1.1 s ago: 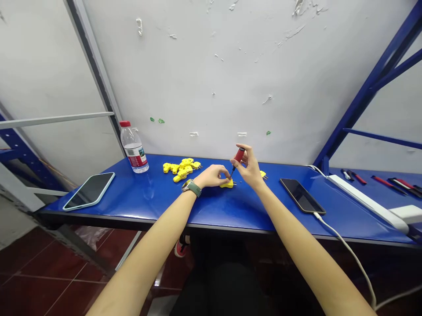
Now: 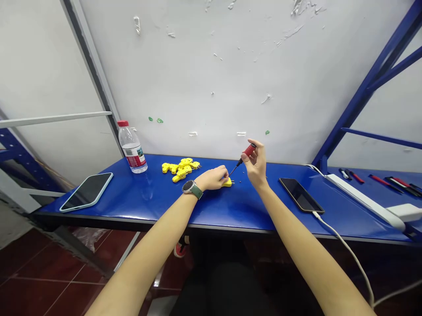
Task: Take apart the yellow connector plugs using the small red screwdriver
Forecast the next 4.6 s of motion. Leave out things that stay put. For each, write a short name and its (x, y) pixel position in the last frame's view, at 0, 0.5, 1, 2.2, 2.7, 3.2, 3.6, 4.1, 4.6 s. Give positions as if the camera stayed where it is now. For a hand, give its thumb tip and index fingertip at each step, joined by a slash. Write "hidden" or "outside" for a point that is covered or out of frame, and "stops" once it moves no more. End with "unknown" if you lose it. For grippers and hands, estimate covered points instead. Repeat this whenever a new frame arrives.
small red screwdriver: (245, 156) (246, 154) (248, 154) (243, 166) (245, 169) (243, 173) (242, 176) (246, 163) (244, 164)
yellow connector plug body: (228, 183) (225, 181) (223, 180) (228, 170) (230, 177) (229, 182) stops
left hand: (227, 179)/(227, 180) (222, 173)/(223, 175) (221, 172)/(222, 173) (230, 174)/(229, 168) (220, 172)/(218, 166) (220, 173)/(218, 171) (214, 183)/(214, 182) (229, 183)/(229, 179) (236, 189)/(233, 185)
right hand: (242, 153)/(248, 141) (244, 153)/(249, 140) (244, 159)/(240, 148) (228, 171)/(228, 167) (232, 177)/(233, 172) unknown

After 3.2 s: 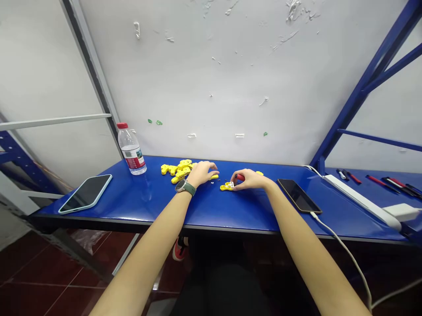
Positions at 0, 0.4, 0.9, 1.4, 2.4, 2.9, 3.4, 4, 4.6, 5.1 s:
small red screwdriver: (242, 174) (240, 177) (244, 164) (242, 165) (238, 165) (236, 165) (237, 164) (242, 167) (233, 177) (251, 161)
left hand: (218, 174)/(217, 172) (212, 184)/(213, 183) (228, 184)/(227, 180) (235, 191)/(232, 186) (233, 192)/(231, 186) (233, 192)/(231, 186) (233, 192)/(231, 186) (229, 189)/(230, 180) (224, 187)/(223, 185) (231, 187)/(226, 182)

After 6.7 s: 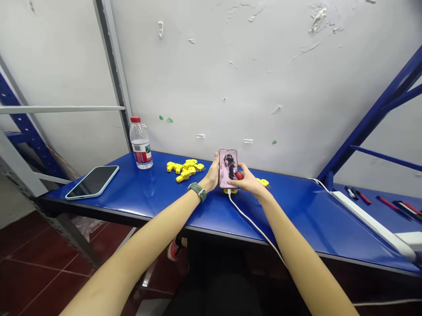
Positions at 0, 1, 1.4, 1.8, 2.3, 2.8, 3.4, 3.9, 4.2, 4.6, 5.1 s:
small red screwdriver: (239, 175) (245, 174) (247, 175) (261, 177) (279, 180) (299, 182) (238, 171) stops
black smartphone with white charging cable: (228, 169) (229, 169) (230, 171) (238, 172) (291, 192) (294, 202) stops
right hand: (226, 182)/(233, 169) (234, 175)/(234, 168) (232, 175)/(236, 172) (231, 188)/(246, 187) (286, 201)/(303, 210) (285, 180)/(294, 179) (244, 156)/(243, 164) (239, 162)/(240, 163) (240, 159)/(235, 161) (241, 160)/(235, 165) (245, 158)/(236, 165)

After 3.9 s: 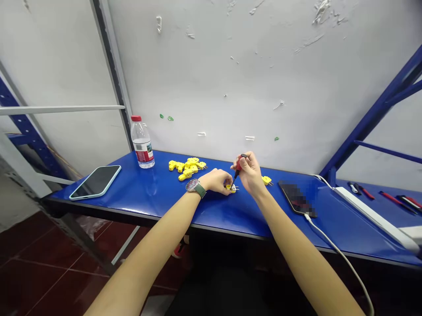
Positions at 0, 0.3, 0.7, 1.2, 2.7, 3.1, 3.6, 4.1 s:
small red screwdriver: (238, 168) (238, 166) (239, 166) (240, 166) (239, 167) (242, 166) (248, 165) (243, 167)
right hand: (242, 159)/(243, 160) (243, 156)/(238, 158) (245, 157)/(238, 162) (248, 154)/(239, 162) (246, 155)/(237, 168) (252, 154)/(240, 166) (263, 151)/(245, 165) (246, 162)/(238, 161)

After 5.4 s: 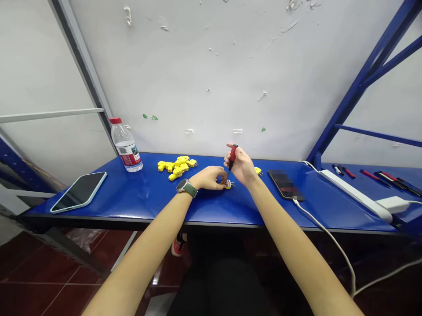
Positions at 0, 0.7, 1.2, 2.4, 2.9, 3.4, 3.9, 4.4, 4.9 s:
small red screwdriver: (232, 158) (236, 155) (241, 155) (234, 156) (233, 158) (229, 160) (233, 159) (230, 162) (229, 161)
left hand: (224, 187)/(223, 185) (222, 184)/(222, 183) (222, 177)/(218, 181) (213, 177)/(217, 181) (226, 189)/(221, 181) (226, 187)/(220, 183) (225, 190)/(224, 185) stops
right hand: (235, 146)/(229, 146) (242, 143)/(237, 145) (249, 141)/(244, 144) (237, 147)/(234, 154) (237, 147)/(235, 151) (235, 149)/(231, 151) (237, 146)/(231, 150) (233, 153)/(228, 157) (231, 152)/(230, 157)

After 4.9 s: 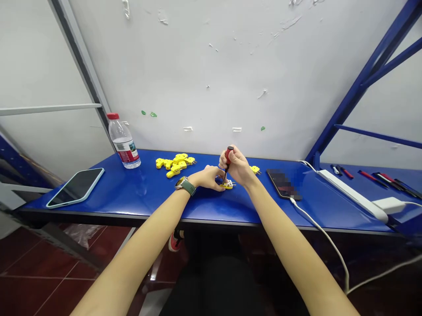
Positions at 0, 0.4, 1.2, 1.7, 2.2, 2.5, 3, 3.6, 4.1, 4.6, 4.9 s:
small red screwdriver: (228, 159) (223, 162) (230, 159) (233, 156) (232, 159) (229, 160) (227, 159) (232, 157) (250, 154) (229, 164) (229, 163)
left hand: (224, 190)/(225, 184) (223, 189)/(226, 183) (226, 190)/(223, 185) (227, 193)/(223, 186) (227, 192)/(224, 186) (226, 191)/(225, 186) (226, 191)/(225, 186) (226, 187)/(224, 185) (225, 178)/(224, 178) (219, 164)/(218, 165) (219, 166)/(219, 166)
right hand: (230, 150)/(229, 155) (228, 150)/(219, 155) (233, 147)/(230, 153) (231, 148)/(231, 153) (236, 144)/(231, 152) (235, 144)/(226, 154) (232, 147)/(225, 152) (242, 140)/(227, 152) (269, 138)/(250, 149) (220, 164)/(223, 167) (221, 164)/(223, 166)

